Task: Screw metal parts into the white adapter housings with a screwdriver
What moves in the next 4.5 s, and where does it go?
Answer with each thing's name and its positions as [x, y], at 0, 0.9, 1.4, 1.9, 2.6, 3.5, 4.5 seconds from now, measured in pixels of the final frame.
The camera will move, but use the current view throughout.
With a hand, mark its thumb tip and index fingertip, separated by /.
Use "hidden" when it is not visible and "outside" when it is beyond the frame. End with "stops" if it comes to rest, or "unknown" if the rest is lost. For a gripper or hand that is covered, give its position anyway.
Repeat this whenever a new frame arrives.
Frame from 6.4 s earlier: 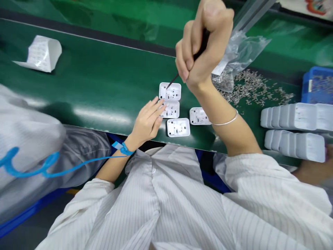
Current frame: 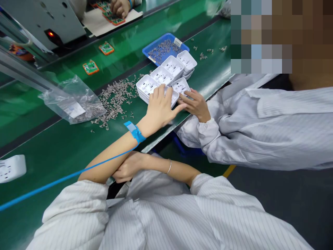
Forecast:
black screwdriver: hidden [135, 148] [117, 159] [98, 168] [43, 190] [40, 177] hidden
white adapter housing: hidden [93, 142] [71, 158] stops
white adapter housing: hidden [92, 142] [80, 175] [85, 168] stops
white adapter housing: hidden [88, 141] [70, 177] [97, 188] [90, 185] stops
left hand: [184, 107]/[174, 91] [105, 146]/[88, 125] [88, 173]/[71, 158] [114, 188]/[110, 174] [109, 187]/[109, 181] [88, 190]/[88, 178] [70, 178]/[66, 165]
right hand: [116, 178]/[124, 170] [115, 173]/[122, 170] [99, 188]/[111, 183] [96, 184]/[117, 180] [9, 182]/[56, 173] outside/[49, 154] unknown

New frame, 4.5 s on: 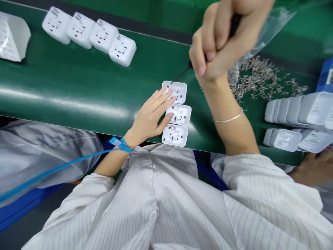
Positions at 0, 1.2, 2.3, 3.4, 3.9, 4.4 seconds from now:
black screwdriver: hidden [214, 114] hidden hidden [218, 159] [222, 167]
white adapter housing: [175, 92] [140, 63] [129, 40] stops
white adapter housing: [178, 114] [149, 78] [150, 46] stops
white adapter housing: [175, 135] [175, 135] [168, 132] [168, 51] [170, 54] [170, 54]
white adapter housing: hidden hidden hidden [315, 147] [314, 149] [220, 133]
white adapter housing: hidden hidden hidden [323, 143] [319, 145] [219, 129]
left hand: [171, 116]/[179, 102] [144, 75]/[141, 74] [185, 149]/[187, 133] [180, 62]/[170, 48] [297, 158]/[324, 139] [217, 139]/[233, 131]

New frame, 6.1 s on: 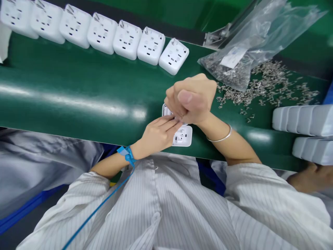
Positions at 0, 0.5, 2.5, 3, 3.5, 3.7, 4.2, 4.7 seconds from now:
black screwdriver: [193, 115] [200, 138] [179, 131] [285, 217] [267, 204] [263, 197] [244, 188] hidden
left hand: [174, 130]/[184, 124] [174, 137]/[176, 117] unknown
right hand: [177, 86]/[186, 104] [260, 123]/[232, 118] [150, 158]/[158, 151] outside/[255, 239] [252, 228]/[247, 222] [242, 215]/[246, 220] [219, 194]/[229, 205] [233, 201]/[248, 220]

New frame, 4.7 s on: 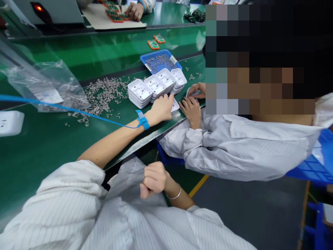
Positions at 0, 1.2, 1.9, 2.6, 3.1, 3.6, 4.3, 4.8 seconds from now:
black screwdriver: hidden [87, 188] [89, 187] [95, 180] [104, 172] [85, 159] [46, 129] [33, 136]
white adapter housing: hidden [44, 152] [42, 145] [32, 144] stops
white adapter housing: hidden [36, 155] [33, 145] [27, 170] stops
white adapter housing: hidden [63, 143] [52, 135] [85, 194] [82, 183] [78, 173] stops
white adapter housing: hidden [28, 156] [21, 144] [51, 204] [67, 164] [91, 141] stops
left hand: [168, 113]/[171, 98] [31, 169]/[15, 144] [32, 158]/[13, 133] [49, 213]/[39, 183] [82, 173]/[54, 151] [93, 171]/[90, 156] [88, 169]/[85, 150] [87, 163]/[90, 147]
right hand: [137, 182]/[151, 187] [70, 224]/[86, 224] [65, 229]/[84, 225] [73, 220]/[93, 216] [86, 206]/[104, 205] [85, 170]/[110, 169] [4, 93]/[59, 113] outside/[51, 135]

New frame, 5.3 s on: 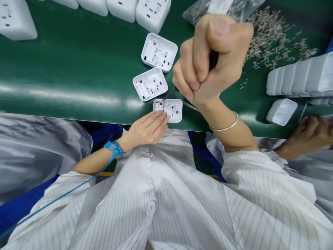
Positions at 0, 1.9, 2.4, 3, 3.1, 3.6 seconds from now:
black screwdriver: [183, 83] outside outside outside outside outside
left hand: [163, 129]/[172, 120] [154, 101]/[159, 77] [162, 84]/[161, 61] stops

